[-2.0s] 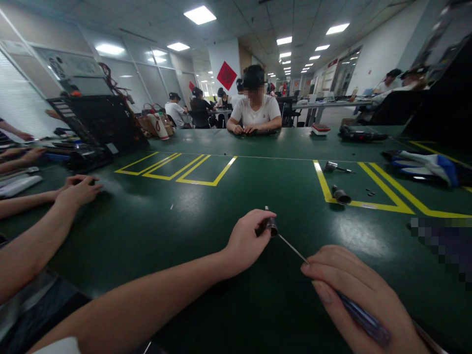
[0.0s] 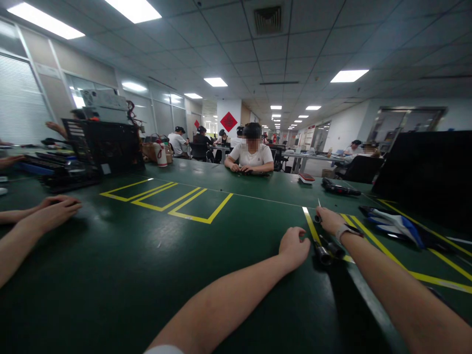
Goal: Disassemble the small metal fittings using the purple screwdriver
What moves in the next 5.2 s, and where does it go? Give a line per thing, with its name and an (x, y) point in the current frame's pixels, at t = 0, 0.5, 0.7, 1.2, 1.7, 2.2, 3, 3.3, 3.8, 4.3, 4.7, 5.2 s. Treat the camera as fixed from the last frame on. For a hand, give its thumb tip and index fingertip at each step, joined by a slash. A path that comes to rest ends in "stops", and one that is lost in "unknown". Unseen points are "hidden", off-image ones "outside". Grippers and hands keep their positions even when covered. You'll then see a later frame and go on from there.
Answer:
purple screwdriver: (320, 208) hidden hidden hidden (323, 210) (323, 209) (341, 288) (342, 309) (315, 299) (298, 264) (291, 250) (292, 251)
dark cylindrical metal fitting: (334, 247) (335, 253) (341, 253) hidden hidden hidden (280, 266) (283, 284) (281, 286) (274, 260) (268, 245) (270, 249)
small metal fitting with thin stem: (319, 218) (320, 220) (320, 220) (321, 221) (321, 222) (320, 220) (341, 220) stops
left hand: (307, 240)/(306, 233) (335, 262)/(335, 246) (347, 268)/(348, 255) (324, 255)/(322, 253) (240, 221)/(241, 222) (232, 222)/(236, 218) (299, 290)/(285, 265) (303, 306)/(290, 284) (288, 294)/(288, 292) (277, 264)/(279, 264) (271, 249)/(273, 249) (272, 253)/(273, 254)

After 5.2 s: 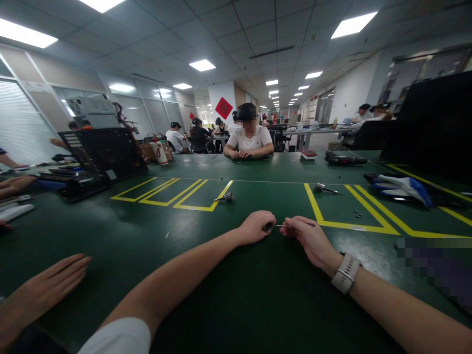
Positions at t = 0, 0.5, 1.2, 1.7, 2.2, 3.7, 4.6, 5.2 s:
purple screwdriver: (288, 226) (289, 228) (306, 225) (295, 234) (296, 227) (298, 231) (302, 227) (300, 225)
left hand: (270, 230)/(271, 231) (270, 230)/(271, 230) (274, 227)/(273, 221) (272, 230)/(271, 230) (272, 230)/(272, 229) (276, 234)/(273, 228) (276, 229)/(276, 219) (277, 232)/(278, 224)
right hand: (285, 218)/(280, 218) (285, 219)/(281, 218) (295, 215)/(290, 212) (280, 228)/(282, 234) (286, 221)/(281, 222) (284, 224)/(285, 231) (289, 220)/(286, 221) (289, 218)/(285, 216)

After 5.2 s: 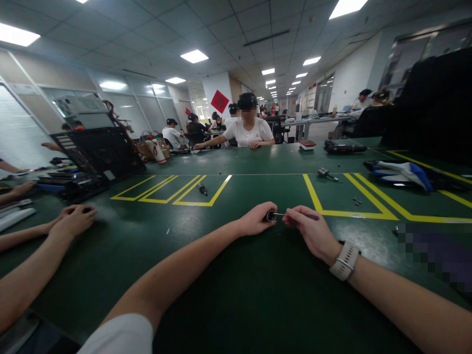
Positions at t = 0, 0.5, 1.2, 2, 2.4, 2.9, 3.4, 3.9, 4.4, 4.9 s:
purple screwdriver: (298, 215) (297, 216) (296, 216) (296, 215) (303, 219) (307, 211) (280, 215) (255, 219) (286, 199) (315, 193)
left hand: (276, 224)/(276, 216) (275, 226)/(277, 222) (279, 226)/(276, 218) (278, 229)/(277, 222) (272, 228)/(275, 221) (272, 227)/(275, 222) (259, 203)/(264, 200) (251, 195)/(254, 193) (254, 196)/(257, 195) (256, 197)/(259, 197)

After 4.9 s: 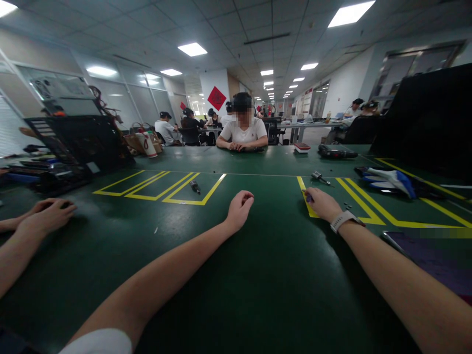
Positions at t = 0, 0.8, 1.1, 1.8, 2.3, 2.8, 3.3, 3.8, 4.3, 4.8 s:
purple screwdriver: (308, 196) (316, 194) (323, 187) (271, 238) (272, 245) (294, 234) (301, 245) (293, 236) (291, 232) (290, 231)
dark cylindrical metal fitting: (195, 187) (195, 187) (195, 187) (205, 188) (211, 189) (255, 228) (268, 232) (266, 230) stops
left hand: (251, 198)/(254, 198) (253, 198)/(255, 198) (253, 198)/(255, 199) (198, 176)/(193, 173) (217, 189)/(218, 185) (255, 237)/(263, 224) (275, 240)/(272, 234) (273, 236)/(269, 233) stops
right hand: (303, 200)/(304, 194) (309, 197)/(311, 191) (314, 187)/(318, 180) (267, 240)/(262, 239) (270, 250)/(263, 250) (295, 224)/(287, 242) (286, 238)/(287, 247) (292, 230)/(288, 239) (291, 223)/(285, 230) (290, 223)/(287, 229)

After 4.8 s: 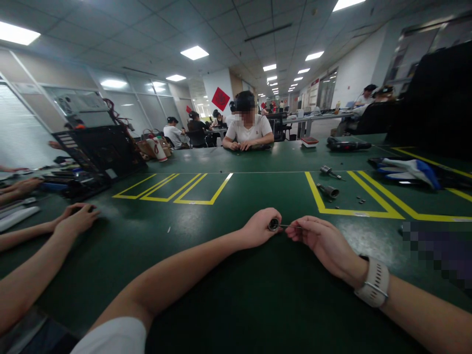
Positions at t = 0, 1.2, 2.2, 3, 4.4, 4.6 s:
purple screwdriver: (297, 227) (298, 228) (295, 225) (305, 229) (290, 217) (295, 225)
dark cylindrical metal fitting: (274, 223) (266, 213) (267, 213) (267, 219) stops
left hand: (281, 231)/(278, 227) (274, 220)/(272, 216) (275, 220)/(272, 213) (276, 229)/(276, 222) (274, 222)/(274, 220) (273, 224)/(275, 221)
right hand: (297, 219)/(294, 225) (299, 220)/(297, 226) (296, 219)/(292, 226) (294, 222)/(292, 230) (290, 211)/(286, 219) (283, 223)/(285, 229)

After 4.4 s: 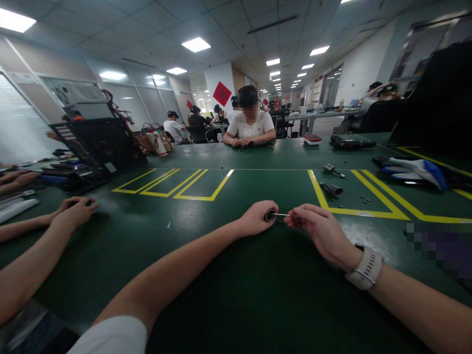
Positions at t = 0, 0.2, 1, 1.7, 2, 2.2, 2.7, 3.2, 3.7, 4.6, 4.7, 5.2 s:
purple screwdriver: (294, 215) (299, 224) (296, 217) (301, 216) (302, 214) (304, 215) (310, 217) (313, 216) (308, 213) (299, 215) (299, 214) (303, 218)
left hand: (276, 220)/(276, 218) (275, 222)/(277, 220) (275, 222)/(278, 220) (274, 221)/(277, 217) (274, 220)/(276, 217) (273, 218)/(275, 215) (276, 216)/(277, 216) (281, 217)/(282, 218) (277, 216)/(277, 205) (275, 219)/(277, 216) stops
right hand: (294, 209)/(289, 217) (286, 221)/(288, 228) (294, 207)/(291, 215) (298, 202)/(292, 206) (299, 201)/(293, 207) (303, 201)/(297, 204) (299, 204)/(295, 205) (299, 205)/(295, 207) (308, 204)/(305, 213) (295, 203)/(292, 213) (296, 203)/(292, 211) (290, 213)/(290, 221)

